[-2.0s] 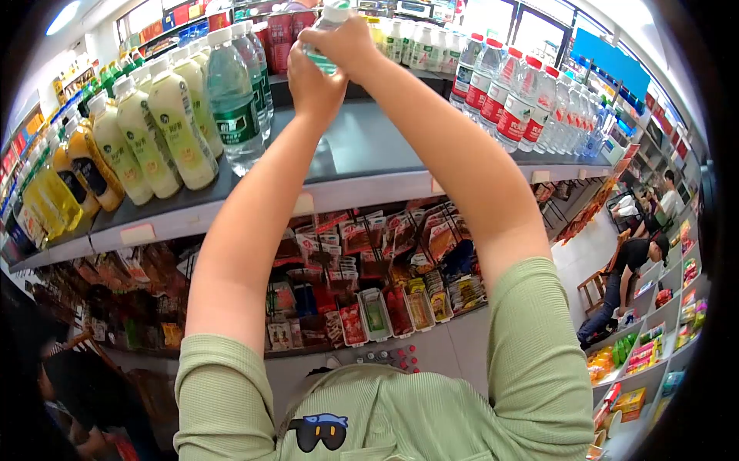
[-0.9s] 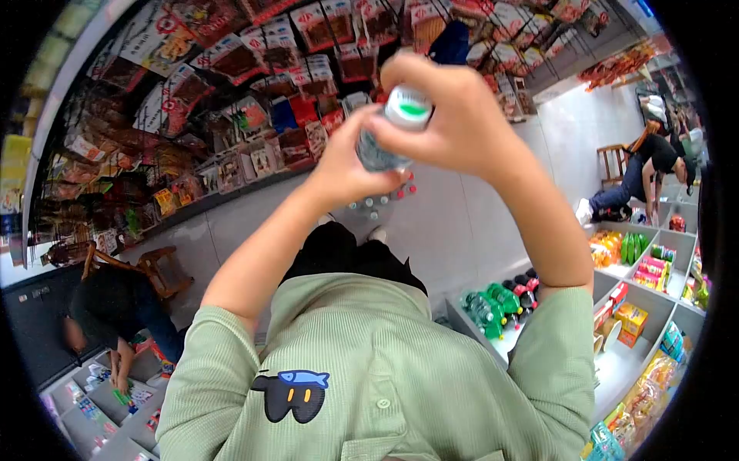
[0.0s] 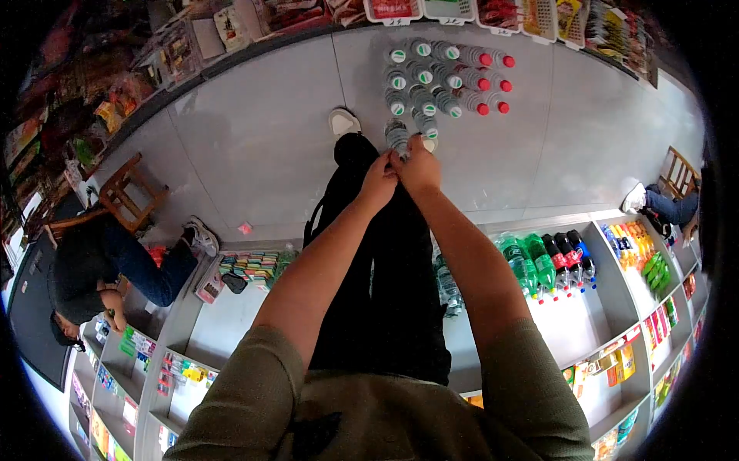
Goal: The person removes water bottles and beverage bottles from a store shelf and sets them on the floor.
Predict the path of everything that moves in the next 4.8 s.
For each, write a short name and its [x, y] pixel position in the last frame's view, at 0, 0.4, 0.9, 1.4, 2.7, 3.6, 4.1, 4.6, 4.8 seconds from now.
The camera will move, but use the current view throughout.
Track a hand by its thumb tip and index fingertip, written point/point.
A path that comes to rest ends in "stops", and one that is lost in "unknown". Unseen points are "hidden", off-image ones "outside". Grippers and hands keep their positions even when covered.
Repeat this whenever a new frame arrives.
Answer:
clear water bottle with green label: [398, 139] [401, 127] [410, 126] stops
left hand: [396, 168]/[399, 148] [397, 131]/[403, 128] [408, 139]/[409, 132] [392, 200]/[384, 183] [180, 395]/[195, 324] [38, 339]/[32, 323] [74, 368]/[66, 355] unknown
right hand: [394, 151]/[412, 144] [399, 134]/[410, 126] [403, 137]/[416, 124] [461, 203]/[468, 198] unknown

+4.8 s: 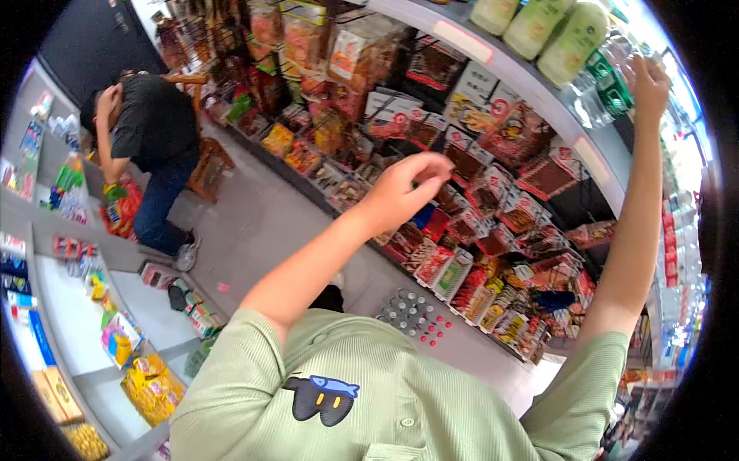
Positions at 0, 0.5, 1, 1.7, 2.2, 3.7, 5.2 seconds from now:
clear water bottle with green label: [607, 92] [604, 91] [573, 137] [498, 309] [408, 331] [388, 282] [401, 289]
left hand: [452, 174]/[461, 160] [623, 133]/[619, 78] [616, 186]/[635, 167] [479, 327]/[499, 286] [399, 336]/[407, 317] [387, 288]/[389, 288] [358, 292]/[357, 292]
right hand: [628, 49]/[638, 56] [649, 105]/[642, 87] [625, 187]/[621, 174] [497, 303]/[505, 295] [409, 326]/[418, 322] [387, 289]/[396, 290] [426, 299]/[427, 295]

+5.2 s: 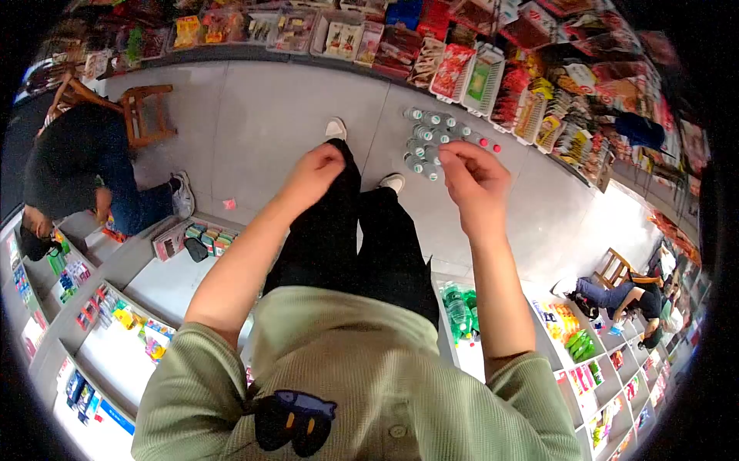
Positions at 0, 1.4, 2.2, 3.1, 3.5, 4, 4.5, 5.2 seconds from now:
left hand: [334, 162]/[334, 163] [410, 238]/[401, 225] unknown

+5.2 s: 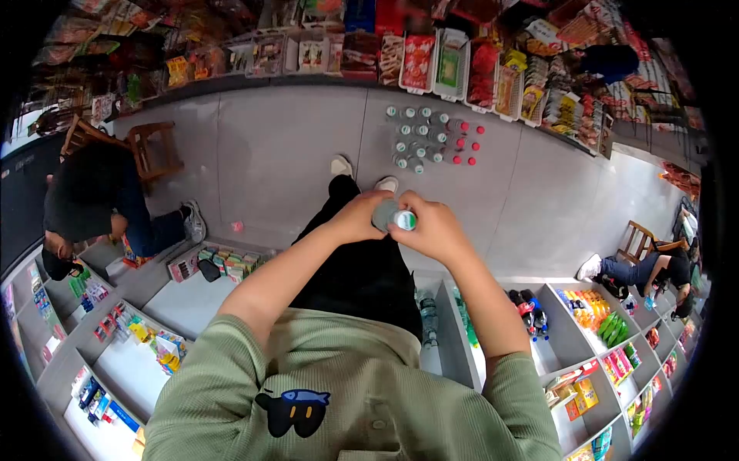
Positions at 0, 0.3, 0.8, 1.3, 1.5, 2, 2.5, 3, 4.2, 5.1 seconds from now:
clear water bottle with green label: [393, 217] [374, 191] [382, 145] [387, 132] stops
left hand: [383, 230]/[392, 193] [370, 200]/[363, 176] [377, 157]/[379, 153] [383, 142]/[384, 138] [382, 137]/[383, 135] [379, 132]/[382, 132] [378, 145]/[381, 149] [344, 141]/[352, 139] unknown
right hand: [395, 225]/[403, 205] [371, 196]/[383, 183] [378, 151]/[390, 147] [383, 135]/[394, 130] [383, 134]/[394, 129] [382, 130]/[393, 124] [390, 142]/[400, 135] [423, 164]/[431, 157] unknown

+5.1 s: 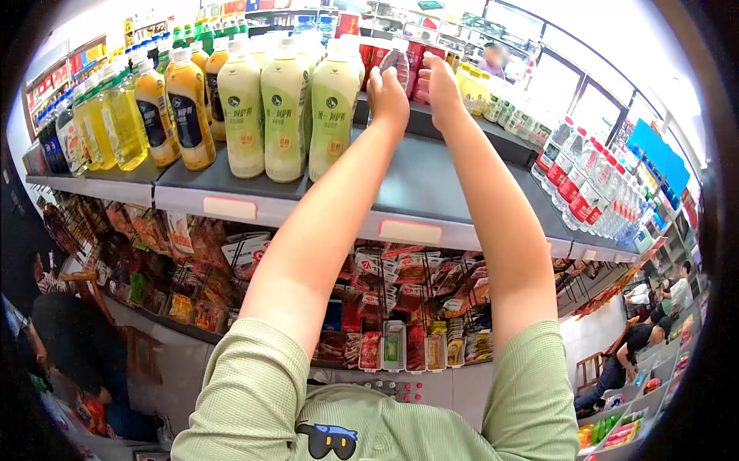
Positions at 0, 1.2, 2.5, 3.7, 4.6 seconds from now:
clear water bottle with green label: [394, 71] [409, 89] [379, 403] [344, 427] [349, 408]
left hand: [389, 66]/[377, 63] [391, 80]/[422, 78] [359, 384]/[376, 384] [342, 424]/[343, 424] [347, 409]/[346, 407]
right hand: [427, 51]/[421, 58] [401, 67]/[411, 63] [369, 401]/[373, 394] [344, 425]/[352, 423] [347, 408]/[355, 407]

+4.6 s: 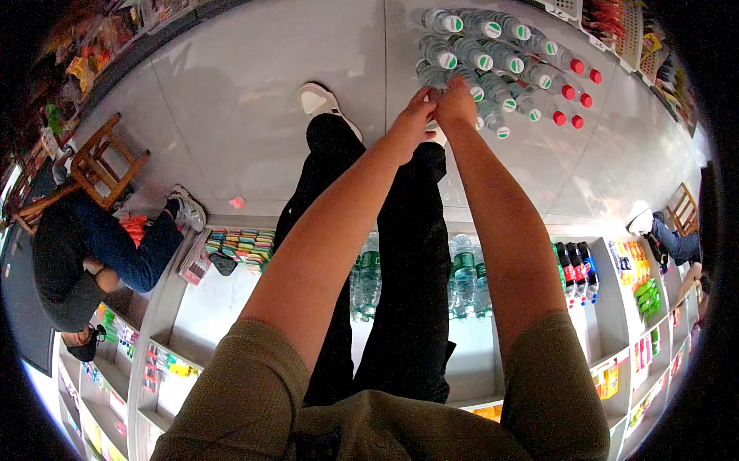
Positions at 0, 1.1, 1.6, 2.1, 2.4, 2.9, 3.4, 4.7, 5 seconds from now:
left hand: [433, 98]/[430, 86] [213, 277]/[244, 195] [84, 357]/[82, 317] unknown
right hand: [431, 87]/[452, 82] [568, 270]/[605, 229] [551, 420]/[631, 358] unknown

